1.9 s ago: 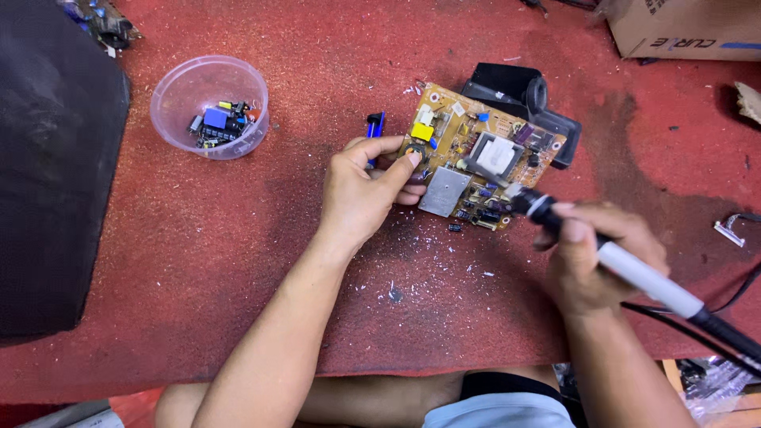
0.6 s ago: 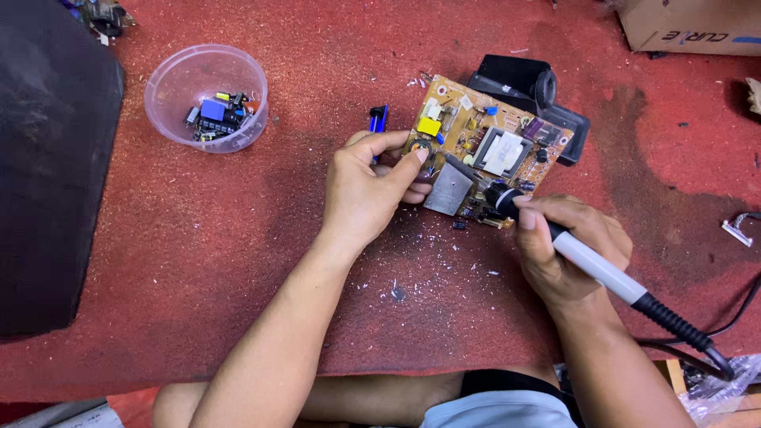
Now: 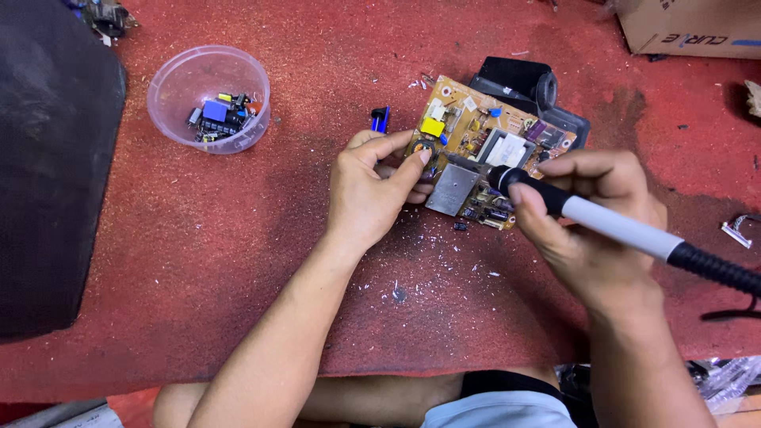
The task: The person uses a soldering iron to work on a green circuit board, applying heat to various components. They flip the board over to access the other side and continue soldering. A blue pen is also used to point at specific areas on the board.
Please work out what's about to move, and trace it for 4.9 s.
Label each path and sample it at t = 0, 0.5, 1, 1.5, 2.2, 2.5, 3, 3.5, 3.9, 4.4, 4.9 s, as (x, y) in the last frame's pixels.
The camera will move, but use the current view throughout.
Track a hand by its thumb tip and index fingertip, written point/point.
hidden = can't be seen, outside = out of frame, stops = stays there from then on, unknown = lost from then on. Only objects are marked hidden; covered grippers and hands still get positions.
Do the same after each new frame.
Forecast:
green and tan circuit board: (490, 152) (489, 152) (491, 153) (491, 153) (491, 153) (491, 152) (487, 152) (479, 155) (479, 162) (475, 156) (475, 156)
soldering iron: (583, 212) (582, 200) (612, 225) (601, 223) (599, 223) (578, 225) (666, 181) (555, 137) (564, 136) (536, 160) (538, 162)
small cylindrical capacitor: hidden hidden hidden hidden hidden hidden hidden (422, 168) (425, 149) (456, 159) (455, 159)
left hand: (425, 153)/(420, 138) (425, 152)/(423, 136) (426, 153)/(424, 137) (428, 154)/(424, 138) (428, 154)/(424, 138) (427, 153)/(424, 136) (424, 152)/(418, 137) (419, 149)/(404, 124) (439, 151)/(439, 138) (461, 168)/(464, 140) (461, 169)/(462, 144)
right hand: (516, 187)/(554, 165) (514, 170)/(548, 165) (571, 180)/(585, 198) (558, 181)/(573, 198) (554, 180)/(571, 196) (515, 192)/(548, 189) (641, 147)/(645, 131) (515, 122)/(530, 86) (527, 126)/(519, 111) (486, 161)/(500, 130) (492, 157)/(504, 131)

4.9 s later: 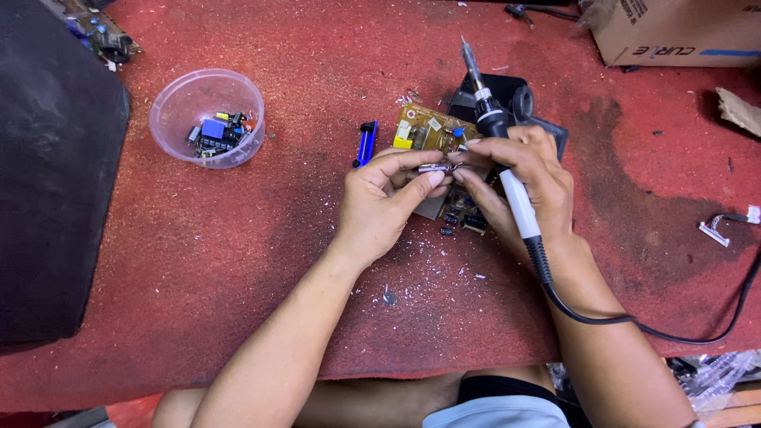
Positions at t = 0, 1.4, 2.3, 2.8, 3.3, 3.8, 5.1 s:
green and tan circuit board: (449, 164) (449, 164) (449, 164) (449, 164) (449, 164) (449, 170) (425, 232)
soldering iron: (505, 169) (521, 163) (520, 164) (515, 168) (515, 173) (517, 187) (514, 268)
small cylindrical capacitor: (434, 168) (405, 176) (405, 175) (409, 176) (410, 179) hidden hidden
left hand: (440, 177)/(440, 154) (411, 182)/(416, 174) (409, 180)/(416, 171) (415, 181)/(418, 172) (418, 178)/(412, 173) (425, 184)/(419, 175) (384, 227)/(382, 230)
right hand: (465, 166)/(473, 141) (477, 157)/(489, 132) (473, 161)/(487, 135) (471, 164)/(482, 137) (462, 173)/(482, 146) (463, 186)/(487, 160) (451, 289)/(483, 236)

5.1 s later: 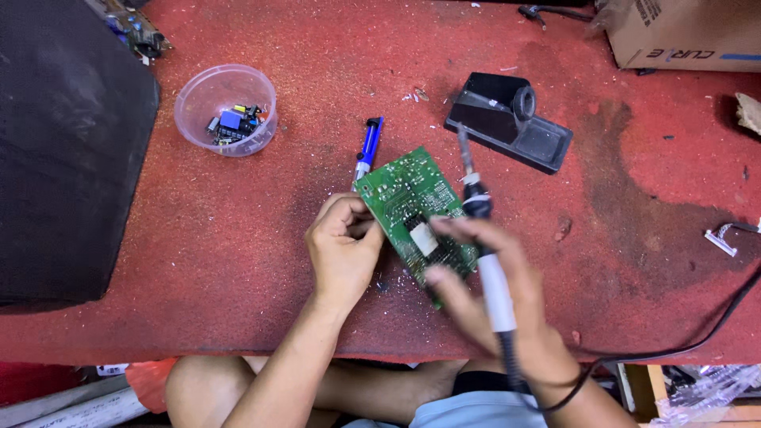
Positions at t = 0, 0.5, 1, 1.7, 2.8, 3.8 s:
green and tan circuit board: (417, 222) (418, 215) (449, 184) (442, 189) (437, 200) (437, 209)
soldering iron: (487, 256) (450, 258) (547, 169) (535, 179) (519, 203) (509, 212)
left hand: (378, 215)/(375, 218) (388, 208)/(382, 209) (396, 201)/(392, 196) (402, 194)/(398, 189) (396, 198)/(384, 175) (390, 204)/(373, 151)
right hand: (429, 273)/(460, 224) (410, 279)/(425, 228) (490, 180)/(516, 142) (480, 191)/(504, 152) (463, 217)/(485, 176) (456, 236)/(472, 191)

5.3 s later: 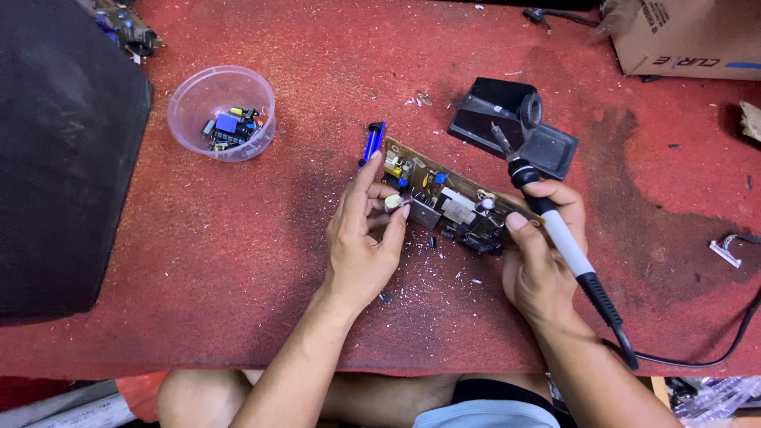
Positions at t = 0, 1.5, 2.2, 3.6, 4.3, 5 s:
soldering iron: (551, 219) (545, 221) (539, 227) stops
left hand: (400, 211)/(374, 155) (398, 208)/(376, 159) (404, 211)/(363, 145) (400, 215)/(388, 156) (403, 212)/(390, 150) (403, 214)/(388, 146)
right hand: (514, 216)/(536, 191) (509, 220)/(529, 192) (507, 230)/(525, 202) (506, 232)/(520, 205) stops

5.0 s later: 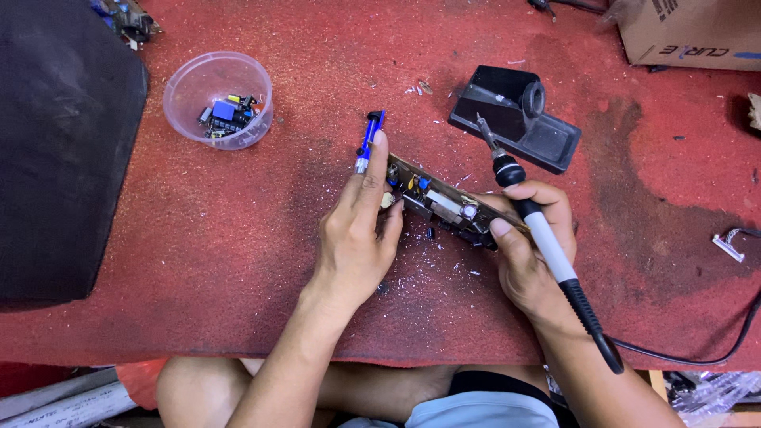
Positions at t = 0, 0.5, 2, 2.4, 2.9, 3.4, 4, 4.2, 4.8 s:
green and tan circuit board: (444, 203) (441, 204) (435, 209) (428, 215) (433, 216) (422, 225) (407, 230) stops
soldering iron: (534, 219) (533, 220) (526, 225) (518, 217) (544, 216) (546, 212) (542, 212) (539, 211) (537, 155)
left hand: (400, 202)/(384, 131) (400, 200)/(379, 135) (393, 203)/(370, 148) (392, 205)/(369, 147) (392, 207)/(368, 160) (382, 210)/(357, 161) (372, 219)/(347, 159) stops
right hand: (503, 222)/(519, 195) (500, 225)/(519, 196) (490, 233)/(508, 199) (524, 291)/(499, 192) (586, 231)/(537, 164) (607, 216)/(523, 173) (552, 197)/(515, 199) (547, 196)/(510, 198) (511, 147)/(498, 147)

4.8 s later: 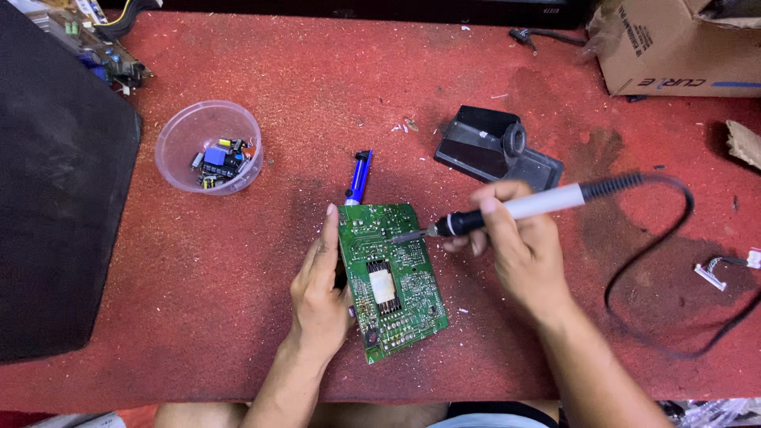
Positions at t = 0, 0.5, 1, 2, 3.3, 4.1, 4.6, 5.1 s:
soldering iron: (514, 209) (494, 183) (495, 186) (503, 184) (499, 203) (521, 192) (513, 213) (506, 218)
right hand: (488, 202)/(477, 199) (449, 197)/(454, 196) (454, 202)/(462, 190) (481, 173)/(480, 182) (470, 219)/(463, 203) (496, 198)/(496, 188) (480, 221)/(479, 207) (479, 230)/(479, 211)

